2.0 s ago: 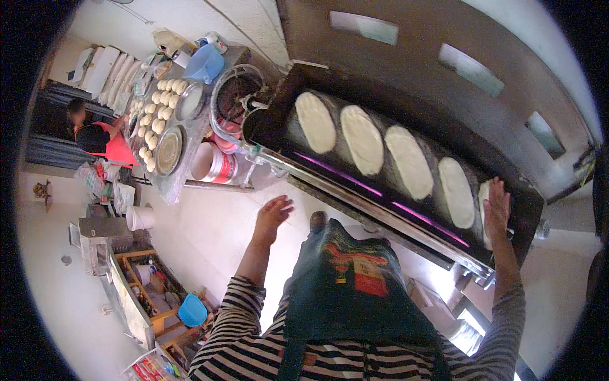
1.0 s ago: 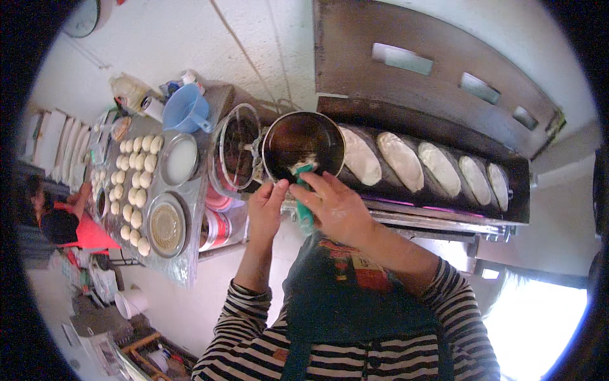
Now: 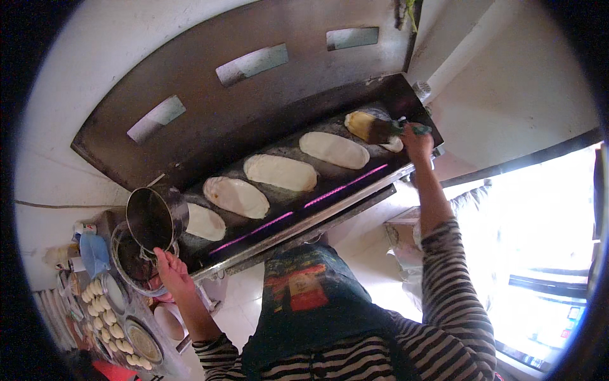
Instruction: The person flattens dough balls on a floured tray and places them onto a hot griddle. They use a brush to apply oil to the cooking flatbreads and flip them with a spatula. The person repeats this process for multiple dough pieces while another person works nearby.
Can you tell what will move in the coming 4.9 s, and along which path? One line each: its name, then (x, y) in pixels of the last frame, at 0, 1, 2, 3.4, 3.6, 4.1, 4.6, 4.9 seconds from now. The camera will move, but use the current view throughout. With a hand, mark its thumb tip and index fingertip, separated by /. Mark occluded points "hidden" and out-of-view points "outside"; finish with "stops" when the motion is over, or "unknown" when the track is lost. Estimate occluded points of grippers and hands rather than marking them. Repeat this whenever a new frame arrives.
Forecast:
small metal oil pot: (155, 218) (135, 268) (150, 283) hidden hidden hidden hidden (167, 268)
green-handled brush: (395, 130) (327, 157) (215, 204) hidden hidden hidden hidden hidden
tall cylindrical shaker: (422, 92) (422, 92) (422, 92) (422, 92) (422, 100) (439, 78) (422, 115) (378, 125)
left hand: (154, 250)/(167, 264) (143, 290)/(152, 300) (160, 301)/(170, 311) (222, 303)/(228, 303) (235, 305)/(242, 305) (240, 283)/(249, 282) (233, 301)/(242, 298) (232, 309)/(241, 307)
right hand: (406, 127)/(407, 128) (322, 157)/(326, 153) (215, 234)/(195, 232) (426, 100)/(418, 81) (424, 111)/(421, 96) (432, 97)/(422, 96) (395, 125)/(409, 113) (345, 137)/(358, 122)

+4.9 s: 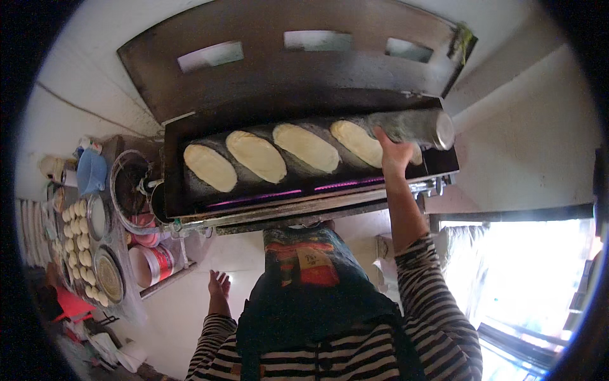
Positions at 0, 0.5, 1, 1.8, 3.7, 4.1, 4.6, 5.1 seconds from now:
tall cylindrical shaker: (411, 129) (342, 128) (276, 130) (250, 134) (450, 121) (436, 115) (372, 90) hidden
left hand: (209, 270)/(218, 271) (206, 267)/(214, 268) (208, 283)/(218, 284) (210, 296)/(220, 294) (212, 288)/(216, 288) (121, 189)/(119, 190) (130, 215)/(132, 210) (135, 206)/(144, 210)
right hand: (376, 132)/(390, 124) (319, 138)/(334, 134) (272, 148)/(289, 131) (241, 134)/(255, 110) (452, 128)/(447, 127) (441, 155)/(438, 146) (230, 223)/(223, 212) (181, 237)/(174, 231)

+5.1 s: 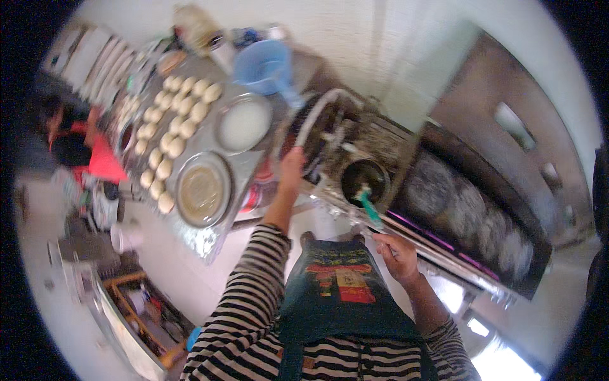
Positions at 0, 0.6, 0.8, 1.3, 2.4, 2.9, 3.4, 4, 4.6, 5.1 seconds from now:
white dough ball: (199, 111) (199, 111) (199, 111) (203, 111) (196, 194) (195, 197) (207, 191) (426, 232) (429, 196) (442, 195)
left hand: (297, 149)/(301, 160) (193, 213)/(184, 206) (194, 212)/(185, 206) (193, 213)/(184, 208) (203, 196)/(189, 192) (212, 217)/(206, 207) (203, 189)/(199, 194) (410, 204)/(404, 201) (351, 220)/(353, 206) (231, 231)/(233, 225)
right hand: (379, 245)/(375, 235) (243, 138)/(242, 115) (221, 194)/(212, 171) (207, 110)/(217, 99) (201, 201)/(190, 183) (197, 189)/(189, 172) (231, 215)/(219, 191) (443, 238)/(442, 222) (410, 190)/(414, 167) (439, 191)/(446, 173)

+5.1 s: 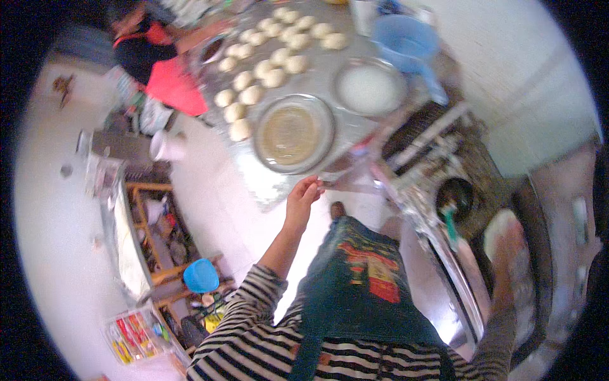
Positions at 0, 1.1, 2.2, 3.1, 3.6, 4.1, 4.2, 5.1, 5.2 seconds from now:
white dough ball: (240, 130) (293, 133) (289, 132) (315, 152) (513, 290) (511, 267) stops
left hand: (311, 184)/(314, 178) (320, 152)/(305, 128) (302, 146)/(292, 125) (317, 134)/(326, 144) (507, 266)/(509, 259) (481, 236)/(486, 225) (457, 234)/(460, 221) (264, 147)/(258, 139) (265, 146)/(260, 137)
right hand: (499, 232)/(511, 220) (338, 102)/(341, 79) (302, 141)/(292, 118) (367, 191)/(377, 170) (506, 304)/(510, 294) (497, 252)/(512, 238) (498, 252)/(512, 236) (353, 108)/(362, 83) (355, 101)/(364, 79)

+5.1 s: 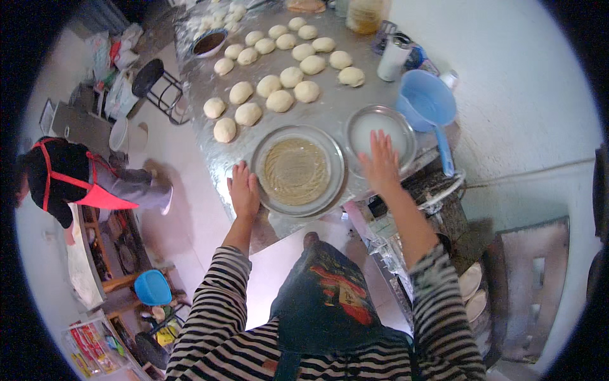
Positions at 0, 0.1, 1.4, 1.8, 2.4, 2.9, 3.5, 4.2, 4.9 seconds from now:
white dough ball: (351, 76) (351, 76) (300, 169) (295, 167) (293, 165) (304, 168) (454, 329) (479, 330) (478, 329)
left hand: (253, 176)/(246, 164) (255, 176)/(249, 164) (262, 174)/(255, 162) (264, 175)/(255, 161) (308, 181)/(297, 156) (298, 151)/(293, 141) (446, 306)/(447, 294) (472, 315)/(479, 308) (356, 265)/(357, 254)
right hand: (361, 157)/(374, 133) (362, 148)/(374, 127) (318, 182)/(303, 174) (281, 179)/(275, 153) (308, 181)/(306, 154) (319, 184)/(320, 159) (444, 324)/(440, 312) (468, 316)/(478, 307) (479, 325)/(490, 319)

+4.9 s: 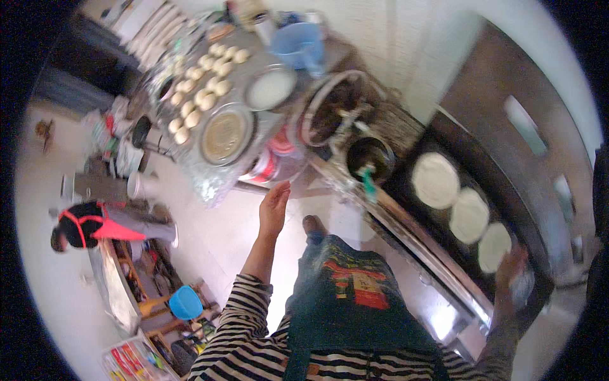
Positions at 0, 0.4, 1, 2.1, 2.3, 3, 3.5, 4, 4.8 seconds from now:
white dough ball: (223, 88) (223, 88) (223, 88) (226, 135) (220, 135) (225, 135) (233, 137) (432, 249) (507, 267)
left hand: (286, 193)/(285, 184) (211, 160)/(205, 154) (214, 160)/(208, 153) (213, 160)/(208, 154) (215, 152)/(206, 149) (230, 157)/(229, 152) (232, 132)/(229, 138) (424, 225)/(420, 223) (475, 251)/(478, 240)
right hand: (505, 247)/(516, 234) (289, 137)/(291, 111) (226, 156)/(222, 142) (228, 150)/(218, 136) (214, 148)/(206, 133) (224, 141)/(218, 125) (268, 171)/(270, 146) (440, 262)/(429, 246) (495, 257)/(508, 240)

